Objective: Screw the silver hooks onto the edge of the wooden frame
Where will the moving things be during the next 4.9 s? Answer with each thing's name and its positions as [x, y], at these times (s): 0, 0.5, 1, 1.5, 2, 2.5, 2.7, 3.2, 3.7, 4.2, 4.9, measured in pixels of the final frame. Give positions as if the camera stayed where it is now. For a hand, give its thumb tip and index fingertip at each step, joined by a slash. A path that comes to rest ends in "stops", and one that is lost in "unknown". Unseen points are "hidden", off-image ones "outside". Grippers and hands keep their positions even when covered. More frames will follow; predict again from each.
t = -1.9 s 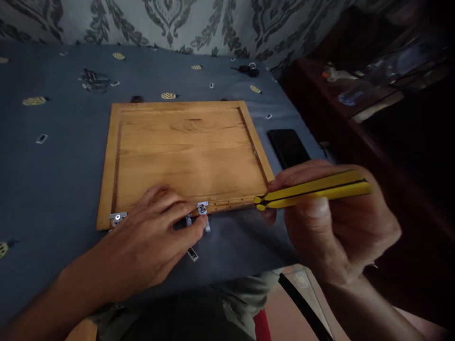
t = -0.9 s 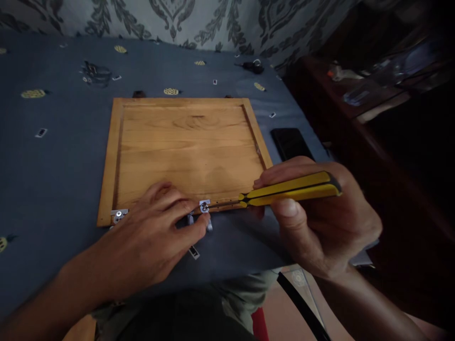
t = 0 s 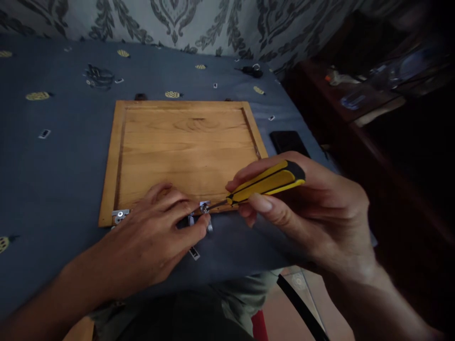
yellow and black screwdriver: [256, 188] [253, 189] [249, 182] [252, 181] [257, 185] [288, 177] [268, 184] [263, 191] [264, 212] [259, 215] [277, 193]
right hand: [238, 197]/[240, 182] [238, 200]/[234, 171] [245, 199]/[239, 157] [243, 198]/[246, 156] [248, 204]/[253, 162] [265, 180]/[280, 162] [256, 184]/[274, 168] [245, 197]/[264, 172] [254, 226]/[240, 199] [243, 227]/[235, 197] [263, 196]/[269, 162]

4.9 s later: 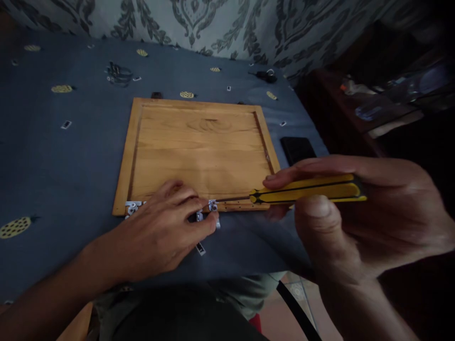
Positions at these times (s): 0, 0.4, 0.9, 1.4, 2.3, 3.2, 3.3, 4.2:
yellow and black screwdriver: [294, 193] [277, 193] [267, 202] [267, 198] [263, 200] [324, 203] [338, 204] [282, 205]
right hand: [278, 196]/[289, 164] [268, 199]/[276, 162] [264, 218]/[263, 174] [253, 210]/[262, 180] [239, 208]/[250, 189] unknown

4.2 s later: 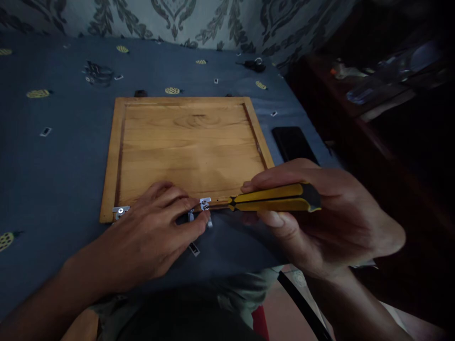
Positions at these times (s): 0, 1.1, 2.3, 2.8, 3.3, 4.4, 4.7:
yellow and black screwdriver: [265, 201] [250, 201] [250, 210] [248, 215] [245, 214] [241, 190] [239, 197]
right hand: [246, 213]/[249, 184] [245, 222]/[245, 172] [243, 231]/[264, 189] [243, 237]/[262, 197] [250, 230]/[255, 194] [246, 202]/[234, 157] [233, 201]/[231, 172]

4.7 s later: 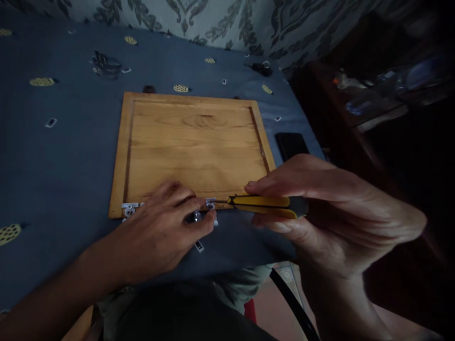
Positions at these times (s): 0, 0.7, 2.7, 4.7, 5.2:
yellow and black screwdriver: [259, 204] [259, 204] [267, 204] hidden [274, 199]
right hand: [250, 206]/[256, 181] [239, 207]/[261, 187] [256, 213]/[263, 185] unknown

